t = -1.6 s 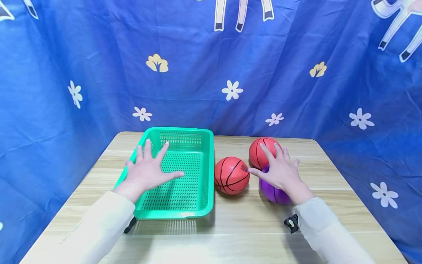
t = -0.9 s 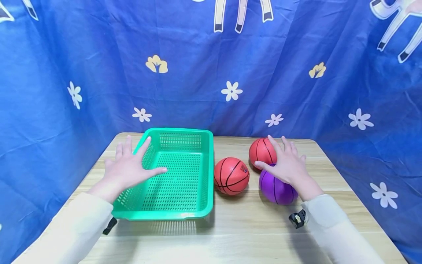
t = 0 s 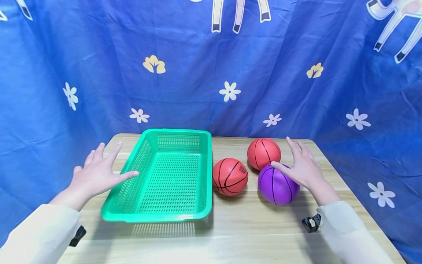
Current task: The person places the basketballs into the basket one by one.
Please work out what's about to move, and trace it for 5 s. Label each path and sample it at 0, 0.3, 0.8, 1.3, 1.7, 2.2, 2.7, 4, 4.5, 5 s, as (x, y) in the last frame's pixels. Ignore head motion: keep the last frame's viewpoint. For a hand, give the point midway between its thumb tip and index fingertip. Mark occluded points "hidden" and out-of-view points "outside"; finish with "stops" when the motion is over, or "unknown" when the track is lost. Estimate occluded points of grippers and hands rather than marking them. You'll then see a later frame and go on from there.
purple basketball: (278, 185) (278, 185) (278, 185) (278, 185) (279, 184) (279, 185) (281, 181) (242, 152) (225, 146) (205, 141)
left hand: (116, 156) (111, 159) (105, 166) (105, 175) (108, 177) stops
right hand: (270, 149) (275, 154) (277, 163) (277, 172) (275, 177) (273, 179) (277, 175) (242, 147) (223, 139) (203, 133)

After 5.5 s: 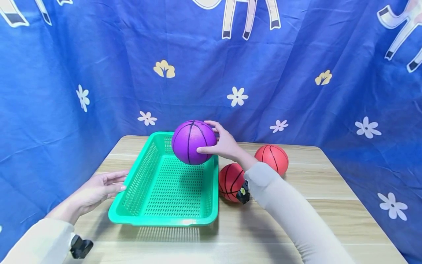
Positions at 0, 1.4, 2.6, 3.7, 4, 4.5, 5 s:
purple basketball: (194, 142) (171, 153) (174, 157) stops
right hand: (190, 135) (161, 145) (163, 143) (195, 120) (210, 121) (232, 128) (251, 138)

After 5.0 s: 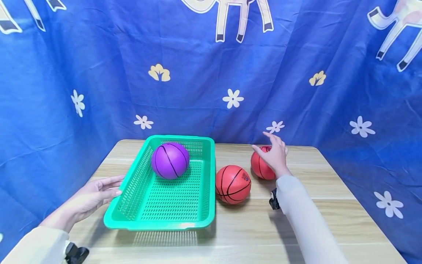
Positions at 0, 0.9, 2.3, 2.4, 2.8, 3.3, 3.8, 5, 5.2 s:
orange-red basketball: (268, 163) (268, 163) (271, 153) (271, 150) (265, 140) (249, 134) (227, 135) (167, 170) (161, 177)
right hand: (247, 139) (259, 156) (264, 147) (264, 144) (258, 133) (242, 128) (221, 129) (157, 162) (151, 169)

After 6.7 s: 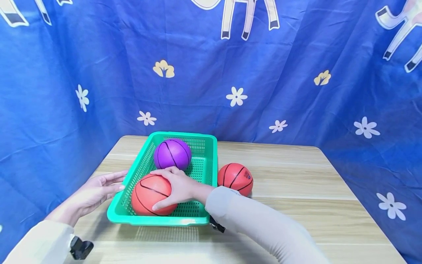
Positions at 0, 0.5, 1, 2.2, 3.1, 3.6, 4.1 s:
right hand: (139, 191) (145, 179) (160, 160) (213, 144) (227, 166) (229, 176) (229, 177)

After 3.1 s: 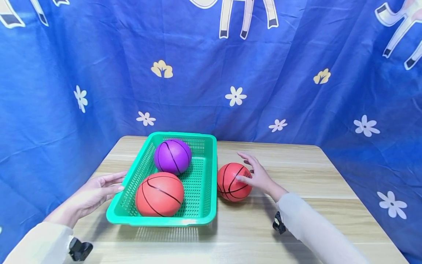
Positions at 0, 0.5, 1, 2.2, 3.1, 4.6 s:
orange-red basketball with a black logo: (235, 182) (235, 182) (236, 182) (243, 153) (210, 154) (192, 161)
right hand: (226, 166) (228, 176) (229, 177) (237, 148) (204, 148) (182, 156)

